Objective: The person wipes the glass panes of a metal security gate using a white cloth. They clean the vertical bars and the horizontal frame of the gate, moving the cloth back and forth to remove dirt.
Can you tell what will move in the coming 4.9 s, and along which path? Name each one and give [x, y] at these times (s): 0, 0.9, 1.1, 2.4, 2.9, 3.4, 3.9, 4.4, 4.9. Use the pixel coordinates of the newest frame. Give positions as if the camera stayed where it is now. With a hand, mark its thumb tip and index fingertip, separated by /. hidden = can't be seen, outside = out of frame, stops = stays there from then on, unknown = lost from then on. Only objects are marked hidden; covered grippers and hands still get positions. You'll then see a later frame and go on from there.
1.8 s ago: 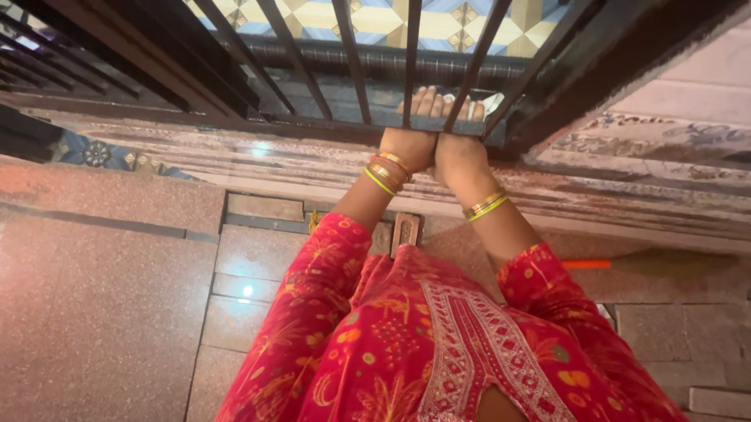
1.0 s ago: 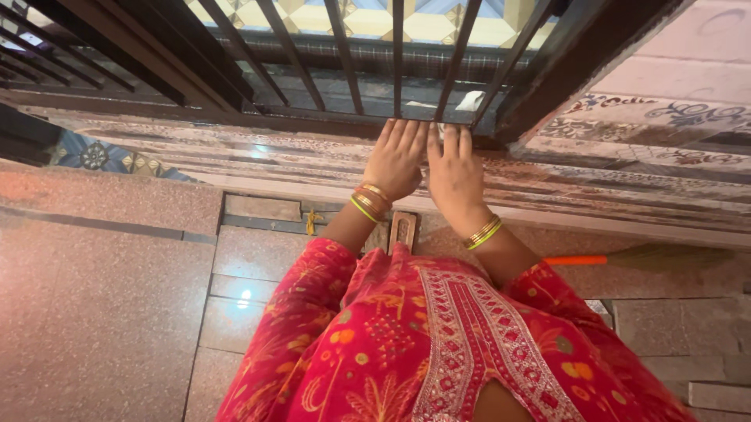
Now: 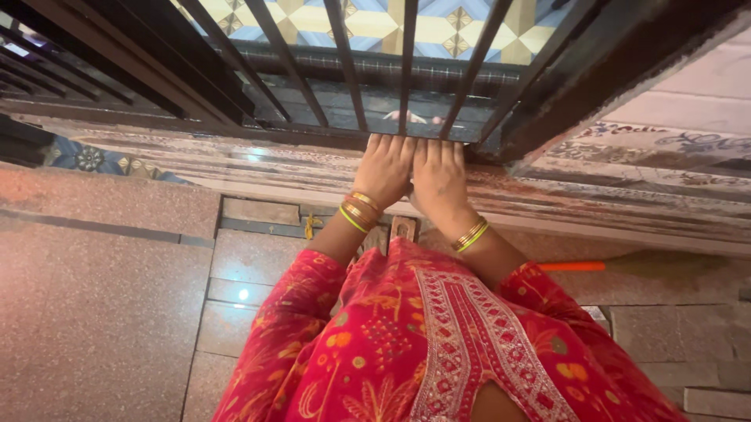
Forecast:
white cloth: [412, 120] [460, 116] [450, 114] [390, 94] [395, 106] [399, 112] [385, 135] [403, 141] [420, 138]
left hand: [411, 163]/[413, 126] [435, 157]/[445, 107] [431, 165]/[441, 118] [376, 134]/[368, 102] [377, 145]/[366, 117] [387, 169]/[368, 122] [400, 176]/[380, 129] [412, 176]/[400, 131] [428, 173]/[420, 133]
right hand: [417, 168]/[420, 130] [443, 174]/[454, 117] [440, 183]/[453, 128] [385, 142]/[377, 92] [387, 157]/[377, 116] [391, 158]/[379, 125] [397, 175]/[391, 132] [414, 172]/[411, 136] [433, 166]/[432, 132]

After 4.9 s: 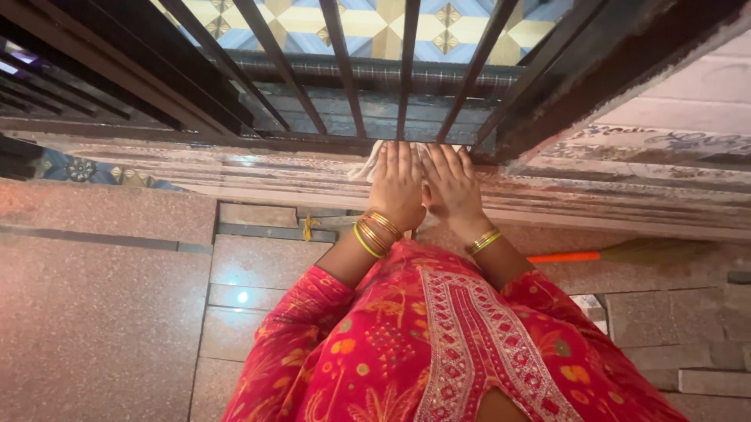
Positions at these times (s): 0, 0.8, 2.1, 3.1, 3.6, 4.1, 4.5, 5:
white cloth: [411, 155] [404, 155] [404, 176] [407, 176] [443, 175] [441, 171] [409, 168] [365, 170]
left hand: [421, 189]/[411, 150] [403, 202]/[402, 154] [399, 215]/[403, 181] [400, 214]/[405, 182] [436, 214]/[450, 182] [437, 209]/[449, 180] [401, 201]/[410, 174] [364, 203]/[363, 175]
right hand: [425, 182]/[423, 149] [416, 191]/[416, 160] [420, 205]/[418, 178] [423, 207]/[418, 180] [455, 209]/[462, 183] [441, 207]/[461, 179] [408, 202]/[420, 173] [376, 202]/[367, 175]

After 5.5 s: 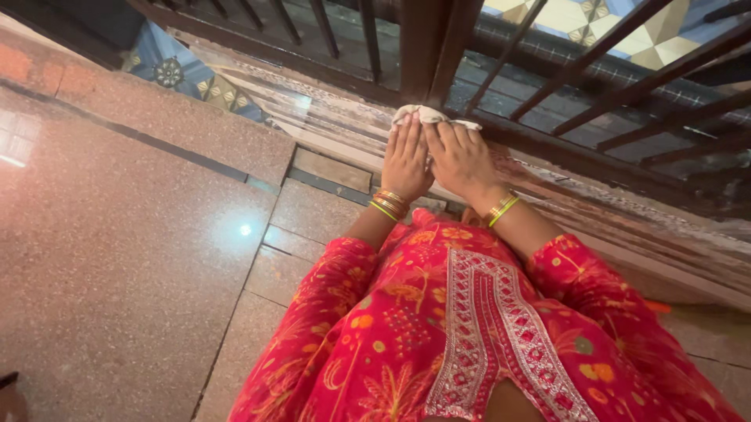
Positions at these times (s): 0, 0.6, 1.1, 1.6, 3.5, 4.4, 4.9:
white cloth: [428, 116] [449, 109] [439, 94] [436, 72] outside outside outside
left hand: [432, 156]/[424, 122] [446, 148]/[442, 115] [437, 131]/[431, 98] [437, 112]/[426, 77] outside outside outside
right hand: [434, 154]/[428, 123] [448, 151]/[449, 115] [439, 132]/[436, 102] [435, 111]/[432, 80] outside outside outside

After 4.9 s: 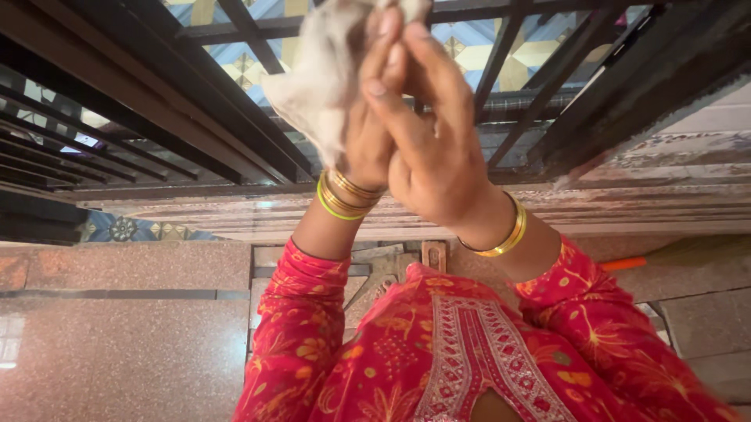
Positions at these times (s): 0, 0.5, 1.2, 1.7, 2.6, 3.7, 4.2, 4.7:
white cloth: [325, 70] [402, 65] [384, 16] [420, 22] [543, 42] [546, 142] [502, 184] [496, 192]
left hand: [417, 93]/[389, 35] [485, 129]/[496, 67] [464, 45]/[433, 37] [505, 91]/[494, 63] [601, 121]/[601, 89] [559, 190]/[552, 175] [499, 206]/[491, 192] [477, 251]/[489, 220]
right hand: [398, 115]/[371, 83] [448, 125]/[457, 66] [453, 148]/[495, 27] [503, 150]/[524, 61] [573, 165]/[620, 98] [554, 199]/[576, 169] [513, 201]/[509, 173] [505, 216]/[515, 185]

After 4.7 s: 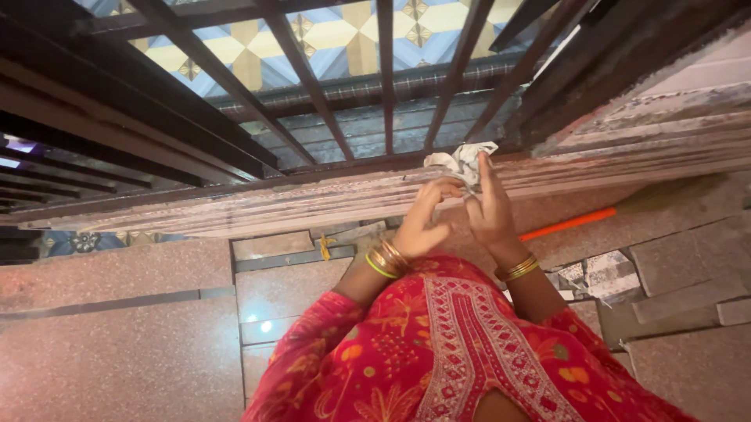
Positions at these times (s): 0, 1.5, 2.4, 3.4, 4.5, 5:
white cloth: [462, 163] [503, 116] [485, 127] [374, 141] [357, 143] [358, 134]
left hand: [448, 227]/[458, 193] [494, 167]/[497, 129] [474, 185]/[474, 146] [385, 203]/[368, 170] [384, 192]/[357, 157] [378, 182]/[355, 148]
right hand: [474, 187]/[482, 153] [498, 181]/[507, 137] [468, 192]/[485, 141] [394, 203]/[376, 162] [383, 191]/[362, 153] [378, 183]/[365, 147]

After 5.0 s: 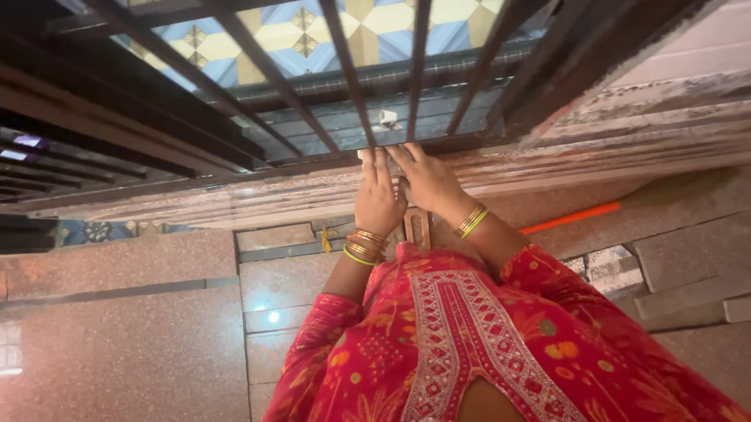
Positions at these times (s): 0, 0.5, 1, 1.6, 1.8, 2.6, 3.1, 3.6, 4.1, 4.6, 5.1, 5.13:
white cloth: [383, 132] [428, 137] [440, 134] [459, 114] [459, 112] [457, 118] [454, 131] [455, 154] [473, 160] [498, 157] [486, 152] [485, 151]
left hand: [401, 180]/[379, 146] [443, 189]/[431, 149] [447, 181]/[439, 148] [451, 171]/[447, 141] [452, 164]/[450, 150] [453, 173]/[450, 138] [458, 191]/[451, 146] [455, 204]/[452, 160] [475, 201]/[482, 162] [471, 206]/[482, 166] [467, 207]/[473, 167] [467, 205]/[471, 166]
right hand: [402, 182]/[390, 145] [442, 184]/[440, 146] [454, 178]/[452, 148] [466, 160]/[468, 119] [462, 159]/[465, 134] [469, 167]/[467, 125] [467, 186]/[465, 143] [472, 193]/[466, 155] [482, 186]/[486, 152] [486, 184]/[495, 151] [473, 194]/[479, 150] [471, 193]/[477, 148]

